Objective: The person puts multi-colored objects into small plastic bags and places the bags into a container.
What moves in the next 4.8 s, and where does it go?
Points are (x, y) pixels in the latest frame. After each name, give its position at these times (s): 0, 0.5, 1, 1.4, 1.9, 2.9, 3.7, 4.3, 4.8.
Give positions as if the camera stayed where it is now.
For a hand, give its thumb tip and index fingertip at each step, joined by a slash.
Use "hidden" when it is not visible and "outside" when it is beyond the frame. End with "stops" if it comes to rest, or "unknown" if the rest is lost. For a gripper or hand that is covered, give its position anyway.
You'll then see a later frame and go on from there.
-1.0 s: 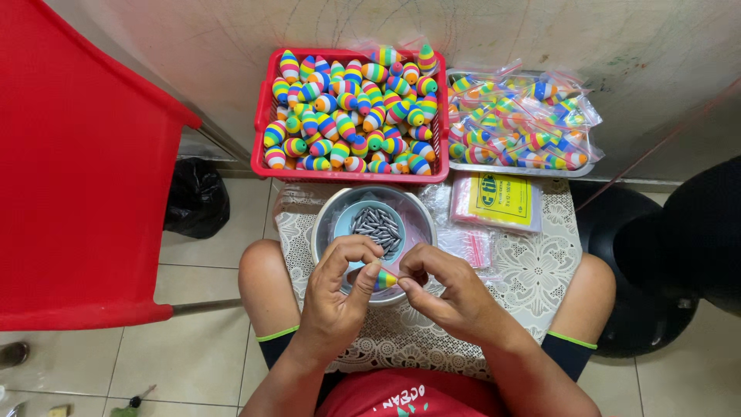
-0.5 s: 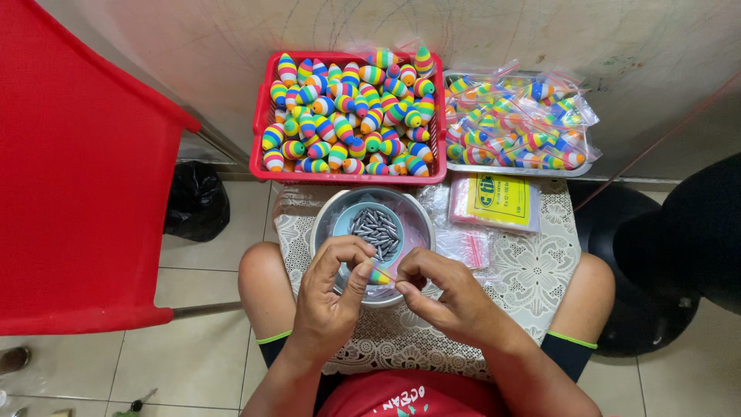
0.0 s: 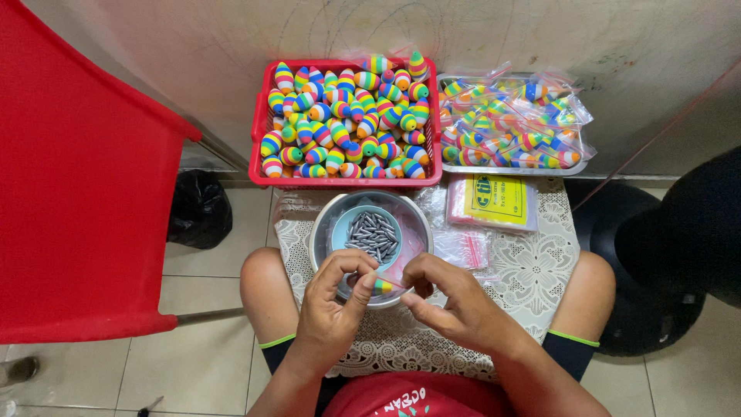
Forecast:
rainbow-striped float in small plastic bag: (377, 285) (424, 314) (561, 159) (559, 103) (544, 107) (566, 98) (562, 111) stops
left hand: (370, 276)/(373, 277) (434, 314)/(434, 309) (354, 277)/(349, 260) (341, 272)/(337, 260) (354, 268)/(351, 255) (359, 270)/(357, 254) (361, 271)/(359, 255) (358, 274)/(356, 257) (347, 272)/(343, 255)
right hand: (403, 298)/(406, 291) (431, 314)/(426, 311) (583, 163)/(581, 161) (578, 92)/(580, 90) (550, 95)/(552, 102) (590, 84)/(586, 81) (573, 88)/(581, 74) (558, 117)/(563, 102) (583, 98)/(588, 87)

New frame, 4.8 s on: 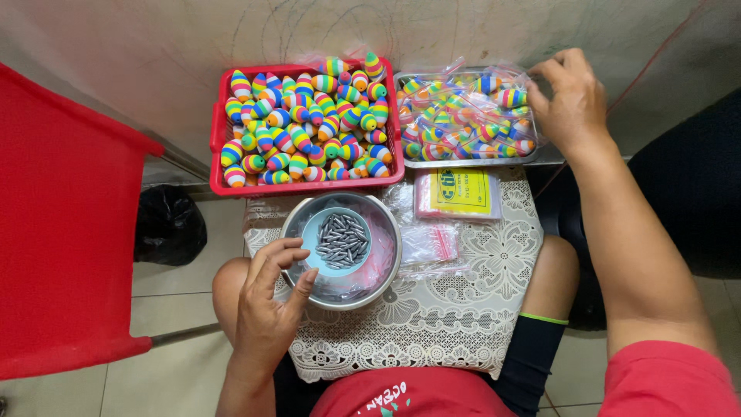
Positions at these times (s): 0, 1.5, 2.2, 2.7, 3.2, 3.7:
rainbow-striped oval float: (241, 85) (241, 85) (241, 85) (238, 83) (231, 46) (338, 94)
left hand: (311, 272)/(307, 256) (326, 260)/(319, 252) (327, 263)/(325, 255) (327, 262)/(326, 253) (325, 263)/(325, 255) (319, 262)/(319, 252)
right hand: (530, 85)/(534, 74) (394, 272)/(388, 266) (300, 112)/(301, 99) (224, 97)/(229, 86) (219, 67)/(219, 41) (318, 109)/(336, 84)

